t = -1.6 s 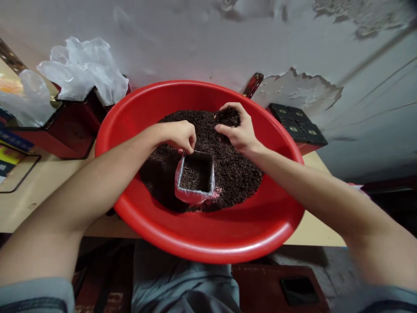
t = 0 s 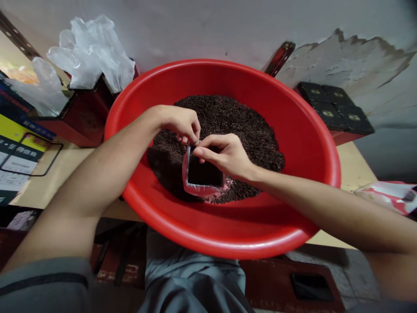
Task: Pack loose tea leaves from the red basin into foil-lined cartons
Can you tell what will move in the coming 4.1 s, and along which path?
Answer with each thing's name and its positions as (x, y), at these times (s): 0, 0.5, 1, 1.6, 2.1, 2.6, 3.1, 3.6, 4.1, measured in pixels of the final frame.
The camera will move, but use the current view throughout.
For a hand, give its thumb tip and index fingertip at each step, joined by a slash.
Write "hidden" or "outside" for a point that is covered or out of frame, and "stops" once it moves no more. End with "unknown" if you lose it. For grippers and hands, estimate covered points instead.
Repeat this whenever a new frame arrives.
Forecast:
left hand: (196, 145)/(193, 149) (220, 153)/(202, 136) (219, 189)/(205, 167) (220, 186)/(201, 173) (206, 192)/(214, 167) (207, 174)/(210, 174) (207, 155)/(208, 160) (192, 119)/(185, 118) (187, 124)/(181, 123)
right hand: (195, 153)/(198, 157) (263, 88)/(220, 98) (257, 80)/(223, 106) (238, 86)/(217, 117) (244, 81)/(226, 111) (239, 92)/(223, 105) (222, 138)/(220, 110) (217, 135)/(202, 115) (216, 126)/(207, 121)

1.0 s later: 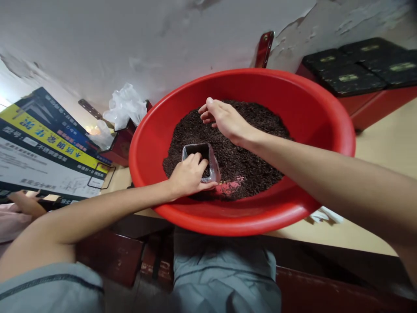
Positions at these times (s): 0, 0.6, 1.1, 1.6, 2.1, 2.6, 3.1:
left hand: (217, 183)/(204, 166) (217, 180)/(202, 172) (199, 185)/(206, 164) (196, 170)/(200, 170) (194, 155)/(198, 158) (186, 130)/(184, 130) (185, 134)/(183, 134)
right hand: (204, 92)/(198, 115) (195, 100)/(196, 123) (200, 94)/(202, 117) (206, 101)/(205, 112) (221, 138)/(215, 115) (222, 137)/(205, 124) (218, 129)/(211, 127)

